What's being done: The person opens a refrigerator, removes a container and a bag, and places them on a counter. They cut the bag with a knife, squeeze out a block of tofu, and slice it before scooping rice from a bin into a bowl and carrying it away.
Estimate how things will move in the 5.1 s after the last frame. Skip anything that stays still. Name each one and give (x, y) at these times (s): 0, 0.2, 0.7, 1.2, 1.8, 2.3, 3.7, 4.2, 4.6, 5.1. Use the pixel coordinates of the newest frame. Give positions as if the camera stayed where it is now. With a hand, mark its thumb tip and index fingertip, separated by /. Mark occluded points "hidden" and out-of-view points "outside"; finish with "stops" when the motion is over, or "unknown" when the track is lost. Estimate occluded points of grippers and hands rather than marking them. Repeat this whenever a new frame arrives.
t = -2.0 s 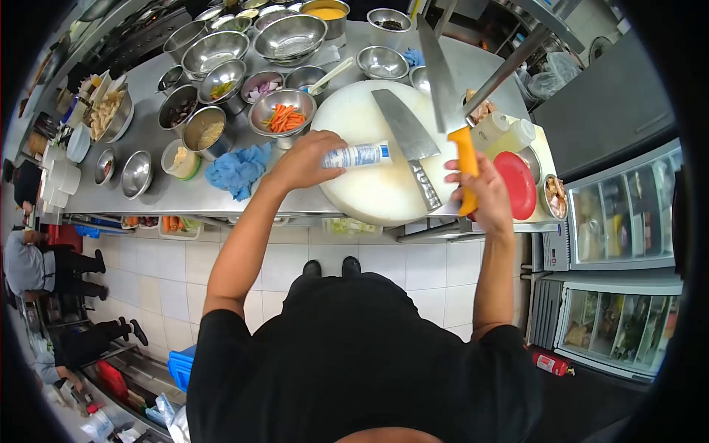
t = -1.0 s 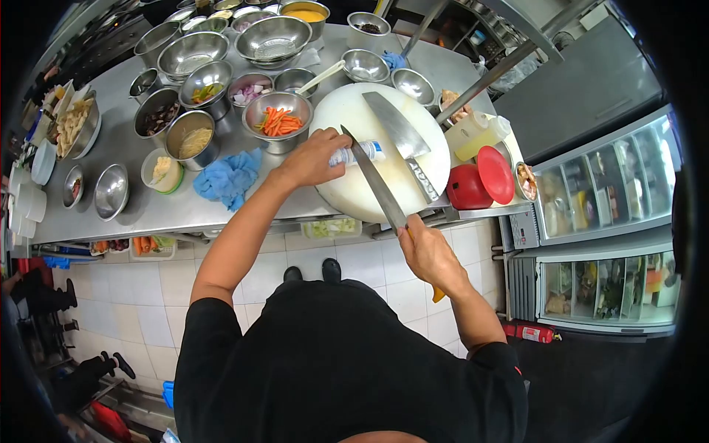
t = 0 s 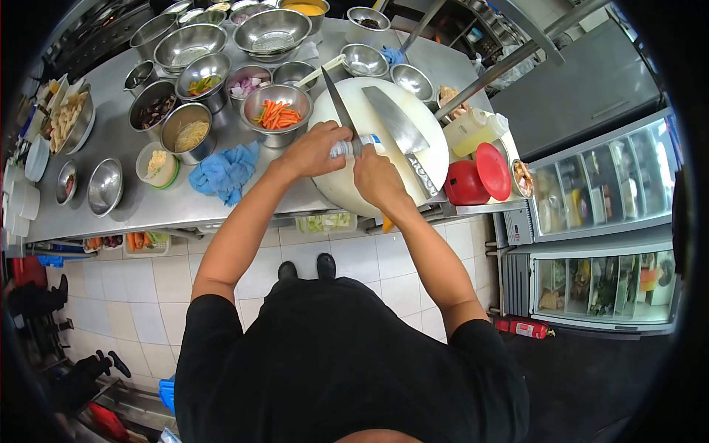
long knife with yellow handle: (351, 133) (362, 170) (412, 242) (441, 133) (427, 171) stops
tube of white tofu: (343, 148) (341, 147) (322, 149) (303, 171) (262, 245) (263, 356) (451, 431) (454, 435) outside outside
left hand: (341, 159)/(347, 140) (338, 155)/(345, 136) (327, 158)/(316, 130) (313, 175)/(298, 149) (262, 242)/(244, 239) (259, 378)/(255, 364) (447, 426)/(435, 433) (453, 434)/(440, 440) outside outside
right hand: (362, 162)/(370, 163) (375, 188)/(380, 186) (427, 262)/(436, 263) (444, 158)/(445, 151) (292, 236)/(285, 240) (250, 340)/(253, 333) outside outside outside outside

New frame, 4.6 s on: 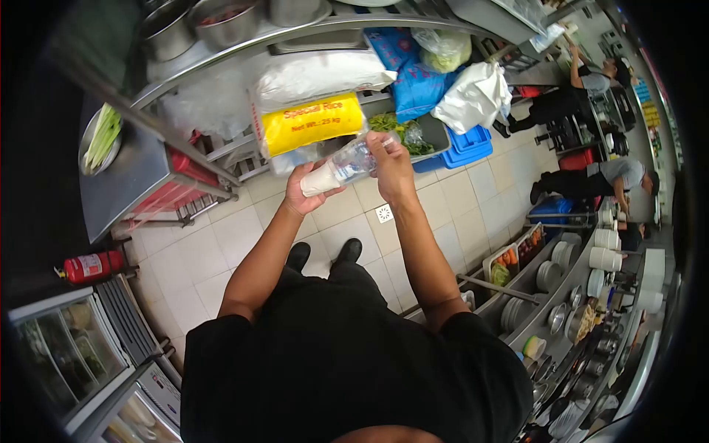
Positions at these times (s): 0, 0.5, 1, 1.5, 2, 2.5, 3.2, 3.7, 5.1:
long knife with yellow handle: outside outside outside outside (501, 395) (499, 337) (491, 323) (503, 326) (509, 322)
tube of white tofu: (323, 178) (367, 181) (471, 246) (476, 308) (513, 302) (515, 289) (507, 292) (503, 285) (496, 275)
left hand: (305, 165)/(330, 158) (376, 160)/(397, 162) (493, 247)/(489, 264) (499, 312)/(489, 327) (536, 294)/(529, 315) (541, 278)/(533, 298) (534, 280)/(523, 299) (527, 281)/(518, 295) (518, 265)/(515, 280)
right hand: (375, 134)/(368, 140) (451, 139)/(464, 137) (520, 405)/(519, 404) outside (495, 400)/(490, 397) (496, 347)/(489, 348) (491, 334)/(483, 335) (498, 342)/(494, 341) (505, 342)/(506, 341)

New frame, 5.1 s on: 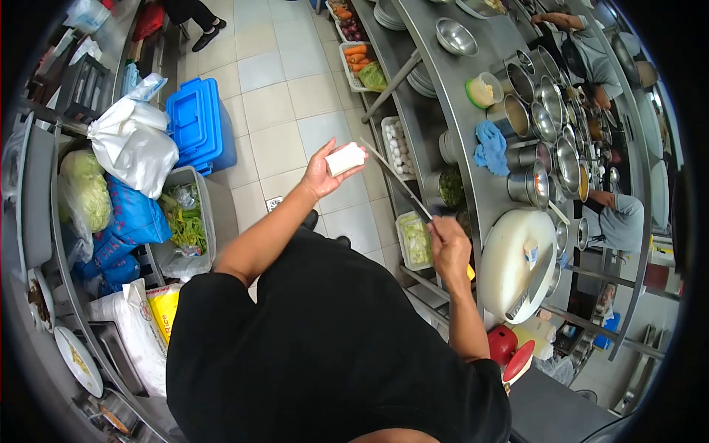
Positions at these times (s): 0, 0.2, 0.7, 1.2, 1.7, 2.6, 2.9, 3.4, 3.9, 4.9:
long knife with yellow handle: (412, 197) (399, 196) (391, 189) (405, 164) (518, 205) (524, 293) stops
tube of white tofu: (346, 158) (345, 154) (344, 143) (355, 109) (437, 25) (460, 42) (460, 42) (460, 42) hidden hidden
half tube of tofu with blue and red label: (531, 254) (531, 254) (531, 254) (531, 254) (531, 254) (529, 261) (548, 246) (459, 106) (274, 130) (180, 323)
left hand: (332, 138)/(357, 144) (330, 134)/(354, 136) (324, 121)/(352, 125) (343, 80)/(375, 89) (453, 13)/(456, 24) (521, 259)/(533, 260) (547, 243)/(546, 241) (467, 110)/(461, 104) (254, 132)/(265, 130) (180, 331)/(171, 311)
right hand: (435, 227)/(436, 221) (422, 224)/(422, 217) (416, 213)/(413, 205) (426, 185)/(429, 180) (544, 223)/(542, 223) (538, 294)/(531, 301) (562, 288)/(561, 290) (478, 106)/(471, 106) (272, 104)/(277, 112) (156, 336)/(159, 330)

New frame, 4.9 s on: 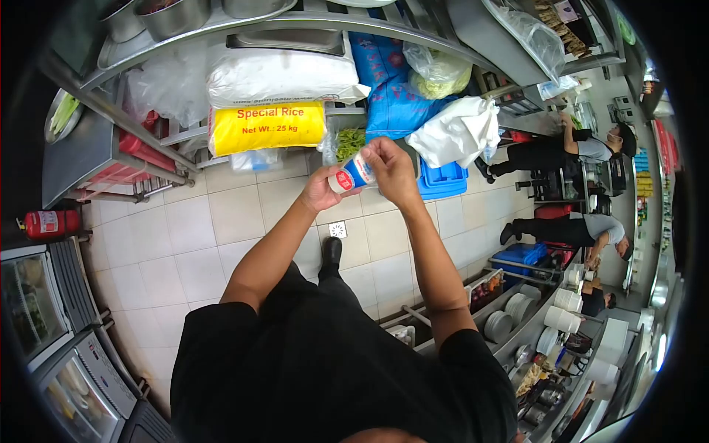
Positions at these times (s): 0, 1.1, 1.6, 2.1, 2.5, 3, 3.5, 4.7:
half tube of tofu with blue and red label: (351, 176) (368, 164) (370, 157) (371, 160) (367, 168) (340, 172) (377, 218) (471, 368)
left hand: (333, 166)/(355, 161) (350, 156)/(369, 152) (356, 148)/(373, 144) unknown
right hand: (366, 150)/(368, 156) (383, 147)/(383, 148) (388, 147)/(393, 146) (391, 151)/(391, 150) (390, 156)/(391, 153) (408, 143)/(408, 143) (468, 305)/(468, 297) outside

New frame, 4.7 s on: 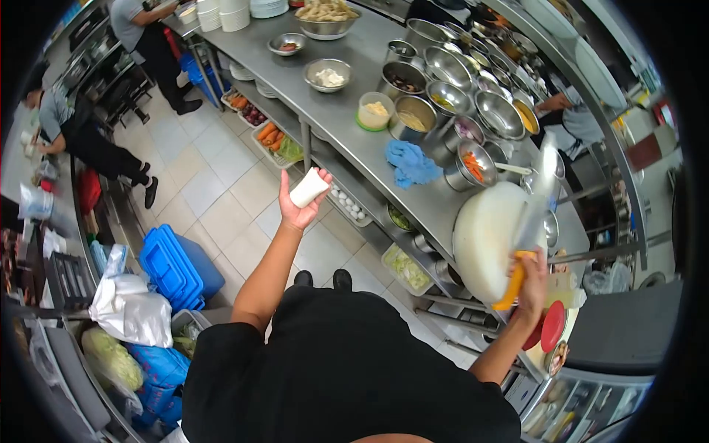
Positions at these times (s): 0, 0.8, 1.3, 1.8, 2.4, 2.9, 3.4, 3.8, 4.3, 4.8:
long knife with yellow handle: (530, 233) (315, 213) (303, 229) (293, 242) (303, 220) (310, 222) (292, 206) (288, 211) (284, 203) (383, 125)
half tube of tofu with blue and red label: (309, 187) (269, 189) (274, 188) (271, 190) (275, 218) (276, 218) (261, 200) (262, 196) (257, 182) (306, 79)
left hand: (282, 172)/(316, 169) (242, 174)/(275, 169) (245, 174)/(281, 171) (234, 188)/(275, 175) (266, 188)/(289, 214) (267, 187)/(290, 215) (240, 194)/(261, 186) (241, 189)/(264, 179) (234, 177)/(260, 167) (289, 63)/(310, 69)
right hand: (528, 253)/(527, 244) (344, 226)/(354, 235) (329, 239)/(335, 246) (320, 249)/(329, 255) (353, 225)/(350, 222) (352, 225)/(346, 221) (338, 221)/(338, 216) (330, 223)/(331, 218) (324, 220)/(324, 215) (398, 170)/(401, 171)

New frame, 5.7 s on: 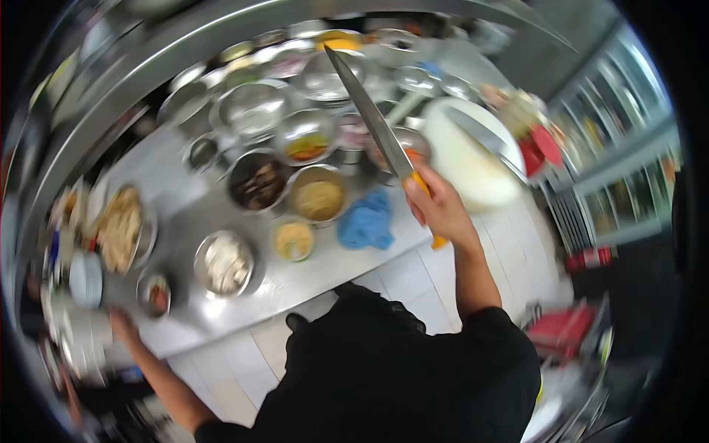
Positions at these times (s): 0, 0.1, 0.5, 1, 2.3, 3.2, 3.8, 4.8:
long knife with yellow handle: (388, 144) (452, 136) (477, 147) (471, 165) stops
left hand: (112, 308)/(116, 303) (113, 306)/(116, 303) (128, 323)/(136, 320) (116, 303)/(119, 300) (105, 313)/(109, 316) unknown
right hand: (410, 186)/(401, 169) (456, 168)/(458, 153) (481, 163)/(478, 150) (304, 259)/(305, 258) (164, 245)/(172, 240) unknown

